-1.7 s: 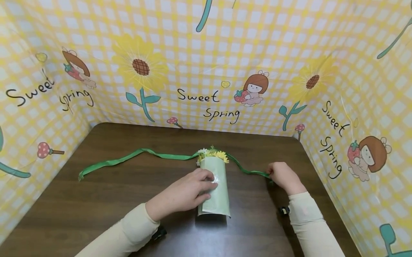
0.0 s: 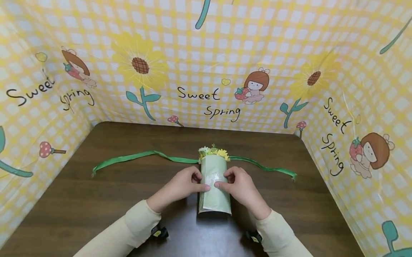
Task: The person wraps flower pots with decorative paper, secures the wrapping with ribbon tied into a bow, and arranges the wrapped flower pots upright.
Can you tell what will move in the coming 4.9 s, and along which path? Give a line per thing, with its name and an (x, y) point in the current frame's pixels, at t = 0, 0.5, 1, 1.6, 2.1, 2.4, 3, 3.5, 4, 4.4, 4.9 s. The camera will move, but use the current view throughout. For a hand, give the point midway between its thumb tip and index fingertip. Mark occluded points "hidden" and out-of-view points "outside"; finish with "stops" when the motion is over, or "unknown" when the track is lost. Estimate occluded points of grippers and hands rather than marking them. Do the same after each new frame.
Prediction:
flowers wrapped in pale green paper: (214, 180) (216, 180) (217, 181) (217, 182) (205, 146) (204, 148) (204, 151) (205, 158) (205, 171) (206, 181) (205, 180)
green satin ribbon: (191, 161) (191, 161) (191, 161) (191, 161) (191, 161) (191, 161) (191, 161) (159, 154) (163, 162) (164, 167) (165, 169)
left hand: (198, 182) (200, 186) (202, 186) (202, 187) (192, 152) (193, 152) (192, 154) (192, 161) (191, 175) (190, 184) (189, 185)
right hand: (213, 179) (216, 182) (217, 183) (215, 181) (204, 150) (202, 150) (203, 150) (204, 156) (205, 170) (206, 179) (204, 174)

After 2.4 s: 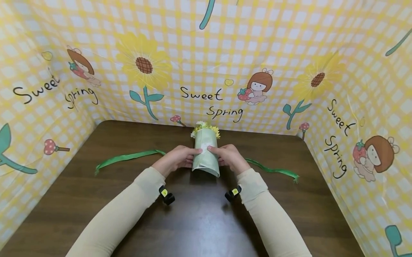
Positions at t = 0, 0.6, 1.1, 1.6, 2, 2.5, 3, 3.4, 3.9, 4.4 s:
flowers wrapped in pale green paper: (206, 148) (206, 151) (207, 158) (207, 171) (207, 181) stops
green satin ribbon: (159, 152) (159, 152) (161, 154) (165, 161) (166, 166) (167, 168) (167, 168) (167, 168) (179, 178) (189, 185)
left hand: (195, 152) (194, 154) (194, 161) (193, 175) (192, 184) (191, 185) (191, 185) (176, 166) unknown
right hand: (204, 150) (205, 150) (206, 156) (207, 170) (208, 179) (205, 174) (200, 183) stops

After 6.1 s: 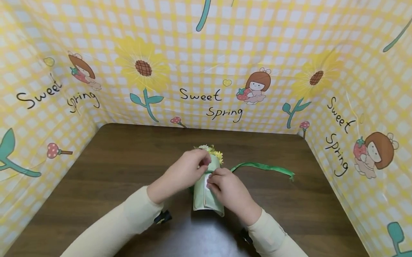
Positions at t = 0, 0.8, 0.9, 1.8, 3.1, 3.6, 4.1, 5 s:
flowers wrapped in pale green paper: (208, 181) (208, 181) (208, 180) (208, 180) (212, 158) (208, 181) stops
green satin ribbon: hidden (211, 172) (210, 172) (214, 172) (152, 153) (210, 171) (211, 171) (207, 174)
right hand: (201, 183) (204, 182) (208, 179) (277, 173) (149, 150) (197, 154) (208, 173) (207, 176)

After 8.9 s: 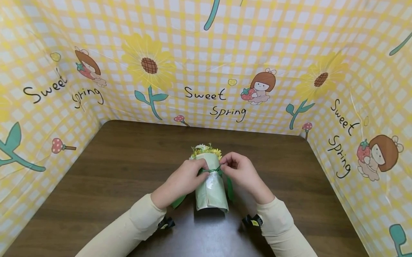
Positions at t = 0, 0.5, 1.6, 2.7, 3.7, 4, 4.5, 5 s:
left hand: (202, 172) (201, 172) (195, 171) (192, 171) (185, 177) (183, 177) (183, 177) (185, 182)
right hand: (213, 164) (214, 164) (219, 167) (224, 171) unknown

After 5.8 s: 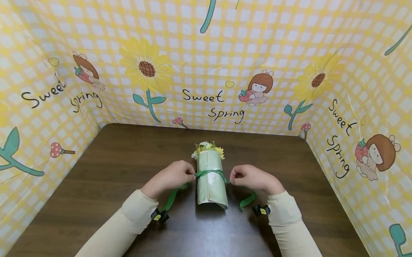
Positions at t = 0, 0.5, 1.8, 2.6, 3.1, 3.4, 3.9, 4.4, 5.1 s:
green satin ribbon: (210, 171) (211, 171) (213, 171) (214, 172) (214, 172) (215, 172) (216, 171) (208, 161) (213, 169)
left hand: (189, 178) (194, 171) (200, 169) (198, 167) (201, 167) (200, 168) (200, 171) (205, 174) (202, 165)
right hand: (224, 180) (218, 177) (221, 177) (231, 176) (240, 170) (249, 169) (244, 146) (183, 137) (209, 166)

